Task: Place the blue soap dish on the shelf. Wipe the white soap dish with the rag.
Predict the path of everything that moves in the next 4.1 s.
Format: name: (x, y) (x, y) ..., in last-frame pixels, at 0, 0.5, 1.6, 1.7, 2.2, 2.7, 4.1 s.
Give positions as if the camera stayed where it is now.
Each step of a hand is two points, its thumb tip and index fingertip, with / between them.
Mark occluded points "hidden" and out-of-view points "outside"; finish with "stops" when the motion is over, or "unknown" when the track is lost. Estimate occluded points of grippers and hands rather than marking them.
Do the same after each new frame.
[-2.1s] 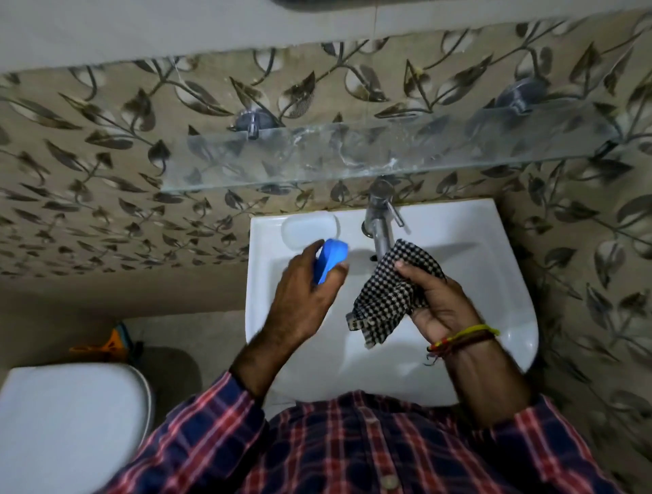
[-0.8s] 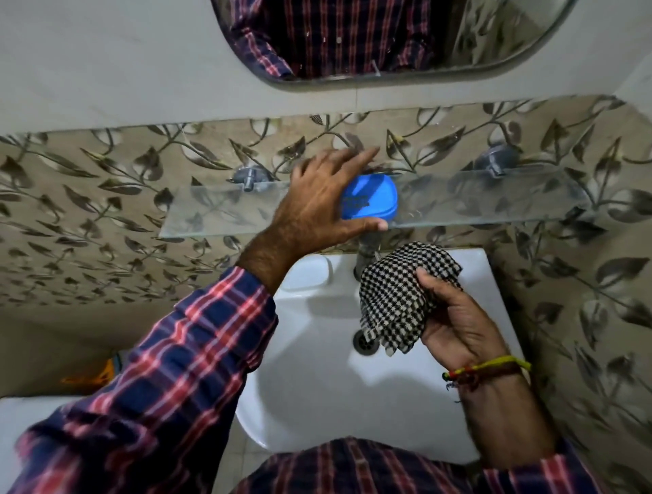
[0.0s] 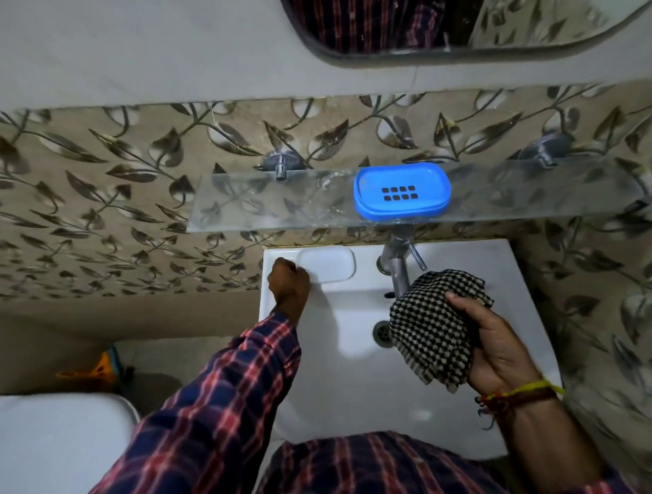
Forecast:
white soap dish lid: (325, 264) (356, 300) (402, 334) (405, 332) (399, 319) (396, 313) (408, 318)
black and white checkered rag: (436, 326) (446, 335) (420, 352) (426, 352) (424, 349) (414, 352) (428, 346)
left hand: (297, 272)/(295, 277) (328, 312)/(342, 291) (381, 283)/(407, 294) (387, 279)/(411, 291) (383, 265)/(422, 288) (393, 256)/(413, 277) (387, 285)/(413, 286)
right hand: (443, 298)/(427, 294) (452, 310)/(447, 304) (396, 327)/(388, 318) (401, 324)/(393, 316) (393, 325)/(388, 321) (384, 364)/(389, 353) (406, 320)/(404, 314)

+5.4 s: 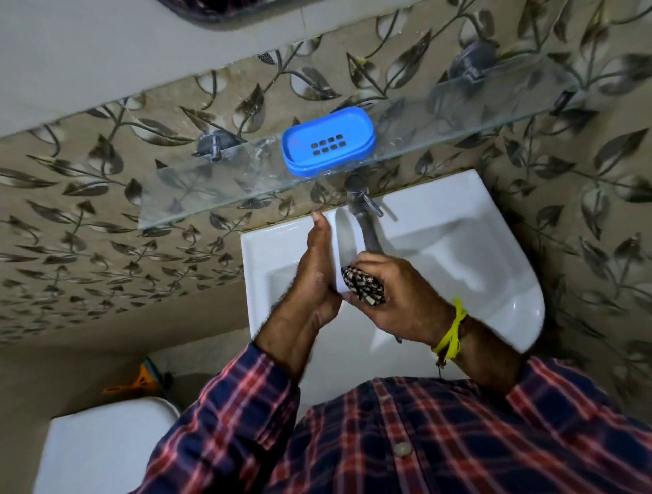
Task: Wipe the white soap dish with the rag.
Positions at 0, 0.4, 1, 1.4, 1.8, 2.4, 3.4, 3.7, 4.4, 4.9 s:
white soap dish lid: (345, 253) (345, 262) (341, 252) (338, 245) (340, 263) (345, 271) (350, 253) (338, 242) (344, 254) (335, 258)
black and white checkered rag: (365, 286) (377, 287) (371, 280) (354, 292) (367, 262) (344, 275) (346, 304) (343, 288) (346, 246) (341, 273)
left hand: (322, 209)/(348, 221) (321, 233)/(352, 226) (322, 228)/(352, 230) (301, 208)/(345, 223) (290, 217)/(357, 227) (305, 231)/(364, 241) (305, 211)/(371, 236) (297, 198)/(355, 214) (312, 217)/(364, 218) (297, 216)/(350, 222)
right hand: (341, 294)/(348, 285) (346, 275)/(345, 268) (343, 269)/(344, 256) (352, 286)/(330, 280) (357, 247)/(358, 247) (335, 282)/(325, 266) (361, 300)/(344, 300) (356, 284)/(344, 279) (349, 254)/(347, 245) (344, 285)/(327, 276)

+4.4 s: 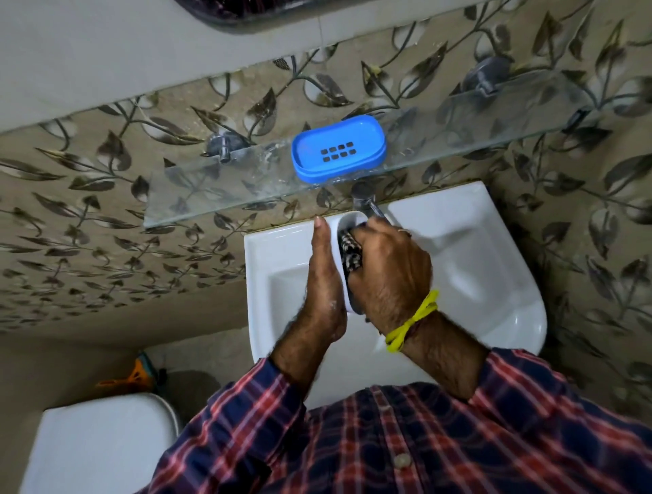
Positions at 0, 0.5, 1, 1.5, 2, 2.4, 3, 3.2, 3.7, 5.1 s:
white soap dish lid: (349, 262) (340, 266) (334, 250) (334, 254) (313, 290) (318, 288) (303, 281) (302, 285) (312, 284) (318, 270)
black and white checkered rag: (351, 255) (346, 281) (345, 271) (383, 258) (334, 285) (339, 281) (353, 282) (331, 280) (336, 277) (338, 253)
left hand: (319, 223)/(371, 227) (303, 222)/(357, 230) (329, 211)/(346, 220) (318, 241)/(318, 243) (306, 277)/(308, 282) (308, 279)/(308, 273) (297, 268)/(288, 277) (301, 269)/(287, 282) (308, 278)/(304, 280) (310, 251)/(308, 243)
right hand: (354, 263)/(353, 254) (348, 294)/(332, 284) (337, 287)/(332, 265) (399, 264)/(369, 221) (353, 287)/(319, 264) (353, 284)/(322, 251) (369, 290)/(343, 244) (356, 283)/(320, 243) (354, 262)/(327, 245) (355, 264)/(328, 215)

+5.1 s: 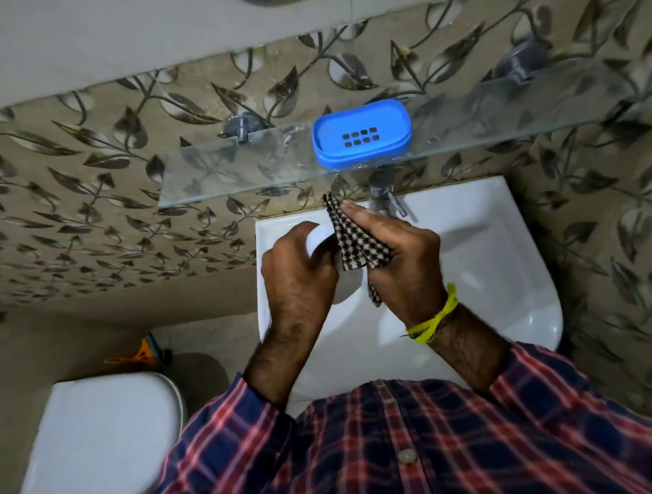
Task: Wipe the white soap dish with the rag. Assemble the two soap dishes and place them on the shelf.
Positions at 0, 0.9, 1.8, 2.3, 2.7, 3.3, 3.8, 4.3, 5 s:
white soap dish lid: (335, 259) (343, 234) (343, 277) (334, 252) (334, 253) (348, 267) (339, 265) (323, 276) (326, 293)
black and white checkered rag: (357, 242) (383, 238) (343, 277) (342, 308) (366, 302) (362, 269) (347, 284) (413, 313) (461, 285)
left hand: (328, 239)/(326, 230) (314, 208)/(324, 221) (314, 237)/(352, 232) (300, 215)/(363, 225) (306, 221)/(362, 214) (321, 225)/(361, 237) (286, 231)/(348, 235) (330, 254)/(316, 245) (315, 266)/(310, 257)
right hand: (373, 255)/(349, 202) (392, 238)/(383, 204) (367, 269)/(340, 247) (354, 289)/(336, 278) (380, 287)/(358, 269) (382, 268)/(356, 231) (358, 275)/(333, 252) (401, 284)/(409, 268) (470, 254)/(473, 253)

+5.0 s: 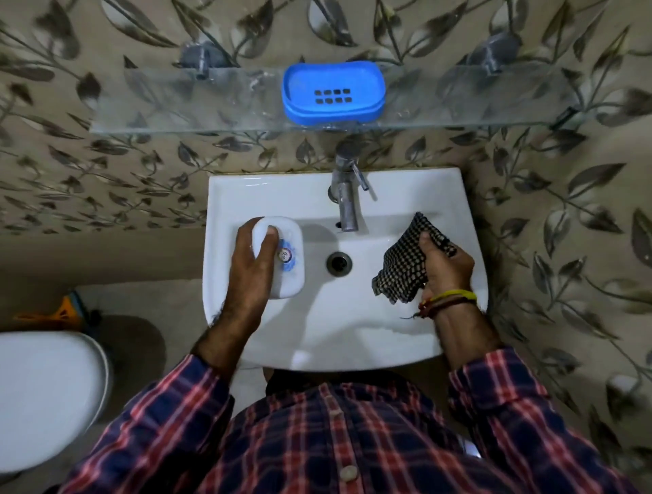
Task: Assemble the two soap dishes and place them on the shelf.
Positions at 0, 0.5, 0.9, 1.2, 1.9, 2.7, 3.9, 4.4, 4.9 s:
blue soap dish base: (333, 94) (333, 94) (333, 94) (333, 94) (336, 95) (365, 197) (369, 173) (339, 89) (327, 103)
white soap dish lid: (279, 257) (315, 240) (342, 237) (335, 229) (237, 154) (294, 113) (357, 159) (331, 70) (327, 80)
black and white checkered rag: (410, 260) (425, 195) (432, 190) stops
left hand: (270, 227)/(266, 218) (288, 220)/(314, 222) (326, 195)/(366, 214) (332, 195)/(357, 216) (204, 106)/(263, 122) (308, 107)/(305, 70) (357, 132)/(359, 86) (341, 127)/(336, 38) (315, 125)/(273, 32)
right hand: (421, 235)/(424, 234) (445, 187)/(449, 204) (422, 199)/(432, 194) (420, 173)/(434, 152) (333, 130)/(358, 55) (334, 161)/(363, 111) (400, 108)/(379, 96) (352, 72)/(365, 39) (353, 115)/(379, 76)

